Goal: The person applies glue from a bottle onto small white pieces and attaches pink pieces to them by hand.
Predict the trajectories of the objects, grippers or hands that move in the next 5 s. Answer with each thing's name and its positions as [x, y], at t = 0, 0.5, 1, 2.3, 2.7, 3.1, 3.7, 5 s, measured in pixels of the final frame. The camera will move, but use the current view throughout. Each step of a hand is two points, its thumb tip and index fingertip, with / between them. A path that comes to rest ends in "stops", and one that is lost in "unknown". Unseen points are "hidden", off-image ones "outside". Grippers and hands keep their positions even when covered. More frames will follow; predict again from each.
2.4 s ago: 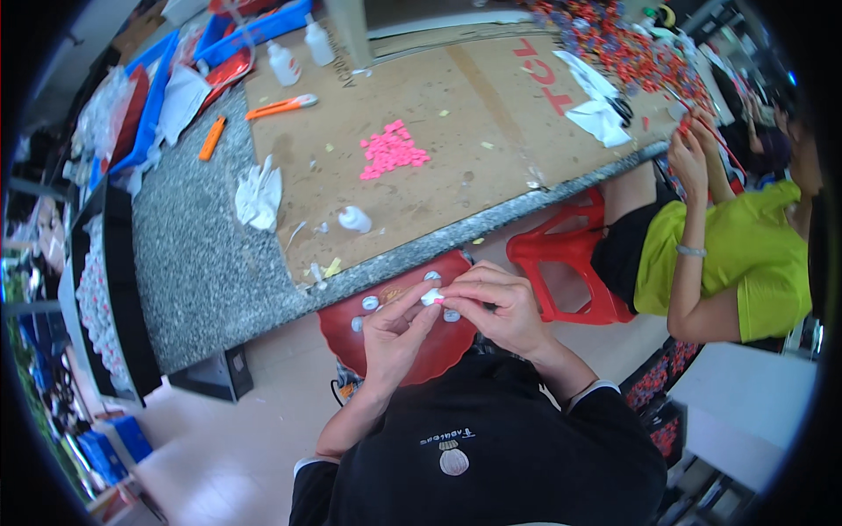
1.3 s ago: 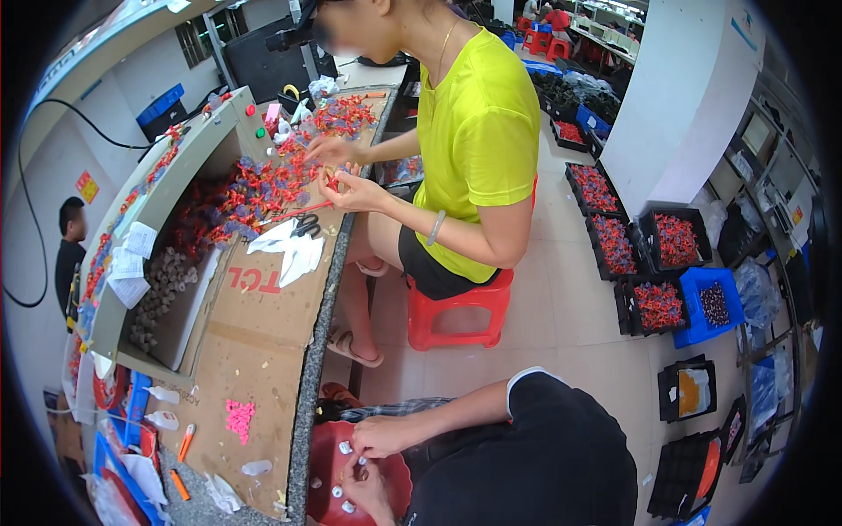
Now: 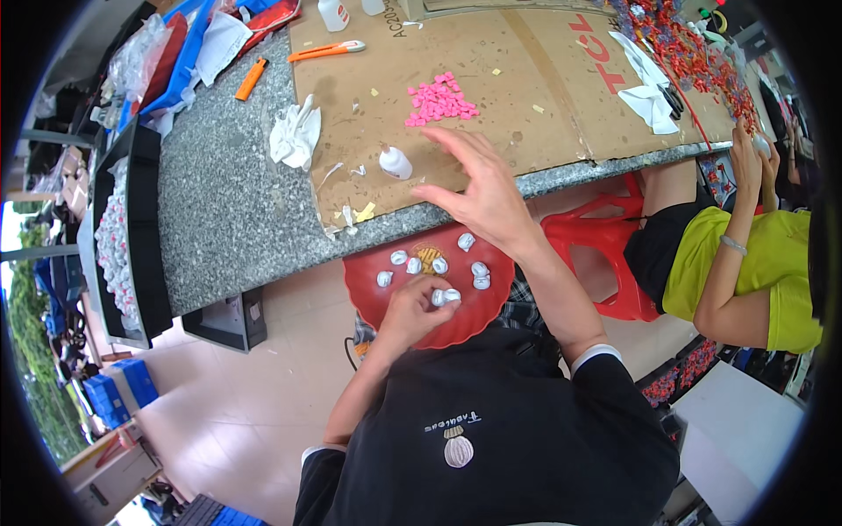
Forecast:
small glue bottle: [395, 162] [468, 196] [492, 256] [499, 279] [500, 278] [497, 241] [398, 160] [398, 160]
small white piece: [450, 296] [433, 275] [443, 271] [432, 275] [430, 275] [427, 271] [413, 262] [435, 260]
left hand: [451, 301]/[448, 289] [419, 273]/[447, 264] [451, 281]/[452, 256] [433, 287]/[429, 261] [432, 287]/[426, 260] [430, 286]/[421, 258] [419, 275]/[410, 250] [443, 276]/[436, 244]
right hand: [424, 181]/[428, 140] [466, 209]/[459, 173] [484, 273]/[488, 237] [488, 294]/[488, 260] [489, 292]/[490, 259] [486, 262]/[490, 221] [461, 142]/[465, 121] [454, 265]/[452, 251]

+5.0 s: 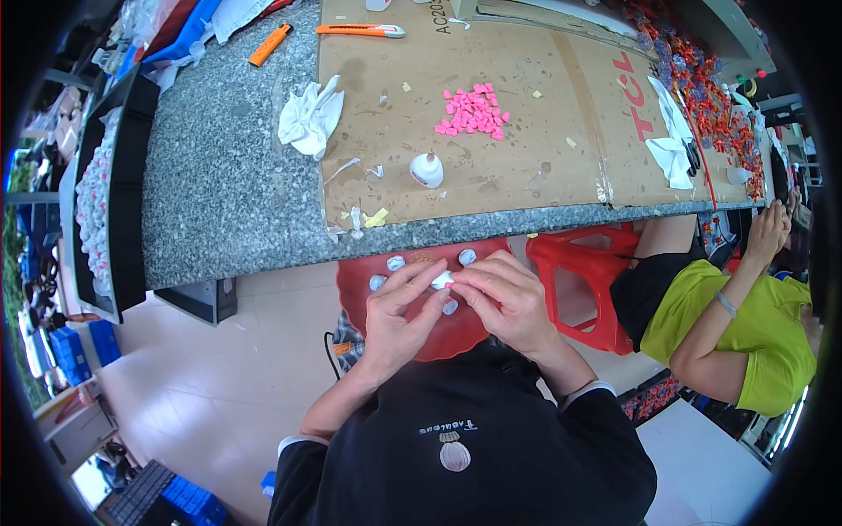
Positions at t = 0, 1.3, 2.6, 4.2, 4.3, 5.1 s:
small glue bottle: [426, 170] [560, 143] [585, 164] [484, 259] [486, 261] [484, 269]
left hand: [445, 295]/[444, 263] [490, 166]/[490, 151] [522, 87]/[530, 96] [449, 241]/[462, 236] unknown
right hand: [460, 287]/[461, 275] [539, 150]/[555, 133] [559, 169]/[571, 147] [473, 268]/[498, 243] [471, 271]/[495, 245] [471, 273]/[481, 249]

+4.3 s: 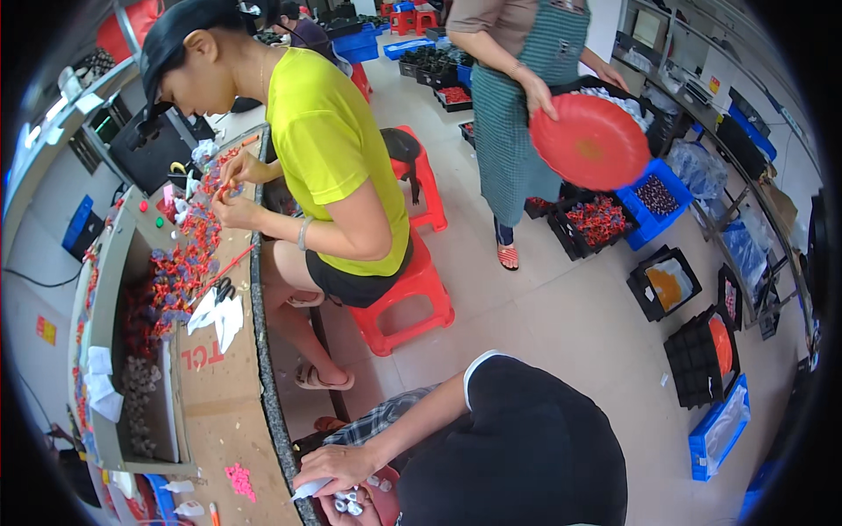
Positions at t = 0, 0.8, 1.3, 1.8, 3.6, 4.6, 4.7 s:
small glue bottle: [312, 488] [351, 457] [360, 476] [364, 456] [351, 448] [339, 487] [338, 486]
small white piece: hidden hidden hidden [370, 519] [366, 495] [360, 510] [359, 509]
right hand: [322, 494]/[299, 485] [357, 464]/[336, 461] [370, 478]/[348, 477] [371, 457]/[356, 455] [357, 447]/[339, 441] [362, 486]/[338, 481] [362, 485]/[339, 481]

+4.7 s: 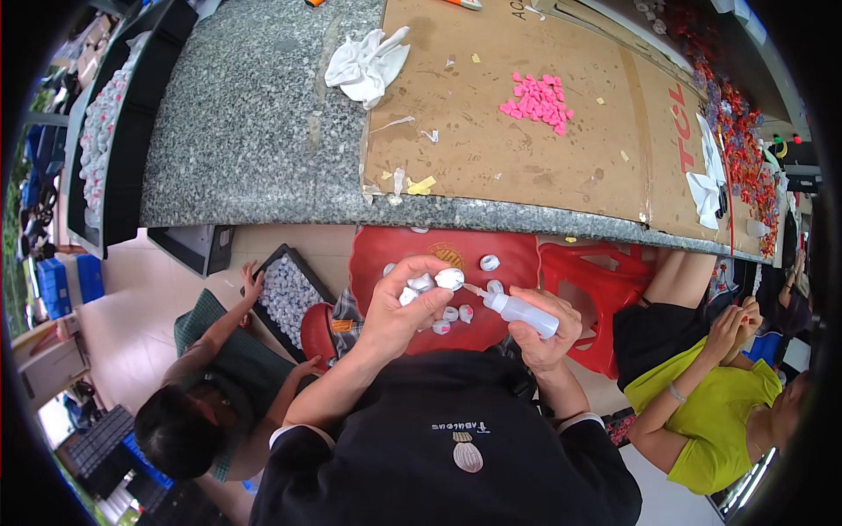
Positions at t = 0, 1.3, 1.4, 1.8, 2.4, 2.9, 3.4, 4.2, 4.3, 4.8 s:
small glue bottle: [526, 313] [556, 216] [532, 169] [481, 128] stops
small white piece: [450, 279] [447, 277] [450, 278] [443, 273] [450, 264] [455, 274] [445, 284] [451, 298] stops
small white piece: [420, 281] [419, 280] [419, 280] [416, 276] hidden hidden hidden hidden hidden [422, 305]
small white piece: [408, 296] [408, 295] [409, 295] [404, 289] hidden hidden hidden [416, 325] [414, 323] [411, 320]
tiny pink piece: hidden hidden hidden hidden hidden hidden [518, 266] [468, 293] [467, 299] [464, 306]
left hand: [445, 290]/[444, 267] [445, 287]/[443, 266] [446, 289]/[444, 268] [442, 283]/[440, 261] [447, 279]/[443, 258] [456, 288]/[451, 266] [448, 299]/[441, 277] [452, 313]/[447, 289] stops
right hand: [502, 323]/[516, 288] [535, 227]/[550, 194] [518, 180]/[531, 149] [531, 145]/[542, 123] [566, 123]/[565, 116] [602, 117]/[599, 106] [519, 275]/[514, 263] [464, 304]/[471, 288] [467, 304]/[474, 286] [468, 311]/[466, 295]

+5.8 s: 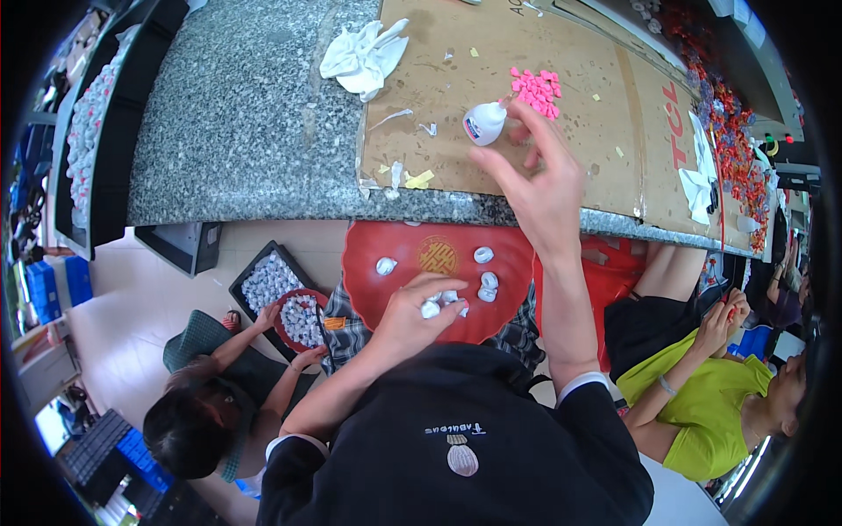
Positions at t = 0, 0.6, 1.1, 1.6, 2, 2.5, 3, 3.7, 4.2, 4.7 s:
small glue bottle: [484, 122] [513, 272] [517, 311] [506, 309] [510, 304] [514, 152] [477, 127] stops
small white piece: [427, 291] [436, 282] [435, 283] [435, 283] [432, 281] [428, 282] [435, 278] [451, 272] [461, 281] [457, 275]
small white piece: [430, 309] [413, 302] [396, 295] [397, 295] [394, 293] [392, 298] [396, 291] [409, 288] [420, 292] [415, 297]
tiny pink piece: hidden hidden hidden hidden hidden hidden [548, 132] [472, 276] [470, 284] [465, 280]
left hand: [454, 303]/[458, 282] [439, 283]/[447, 254] [440, 300]/[438, 272] [440, 301]/[438, 272] [437, 296]/[433, 268] [430, 296]/[430, 271] [436, 291]/[436, 264] [457, 290]/[450, 264] [462, 297]/[463, 276] [455, 290]/[458, 262]
right hand: [492, 148]/[512, 114] [503, 284]/[505, 247] [491, 324]/[504, 286] [484, 321]/[493, 285] [488, 315]/[499, 282] [502, 167]/[513, 134] [567, 143]/[571, 128] [484, 279]/[491, 259] [477, 286]/[479, 277] [477, 284]/[479, 270]

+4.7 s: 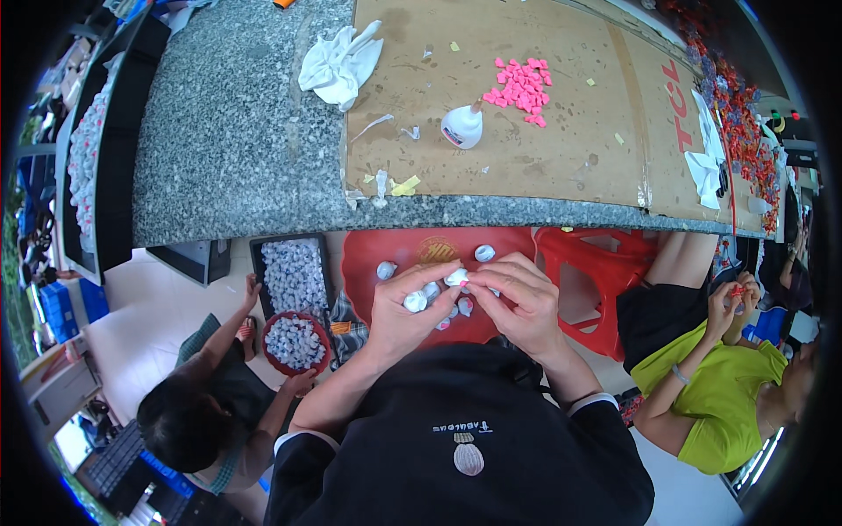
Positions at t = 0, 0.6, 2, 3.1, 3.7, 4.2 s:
small glue bottle: [462, 126] [462, 126] [522, 300] [514, 298] [517, 294] [497, 137]
small white piece: [414, 301] [434, 300] [433, 276] stops
left hand: [454, 292]/[456, 263] [455, 297]/[455, 277] [432, 289]/[441, 258] [436, 287]/[436, 262] stops
right hand: [475, 286]/[476, 273] [510, 220]/[524, 193] [499, 312]/[508, 276] [493, 307]/[499, 277] [497, 303]/[505, 273] [485, 154]/[494, 122]

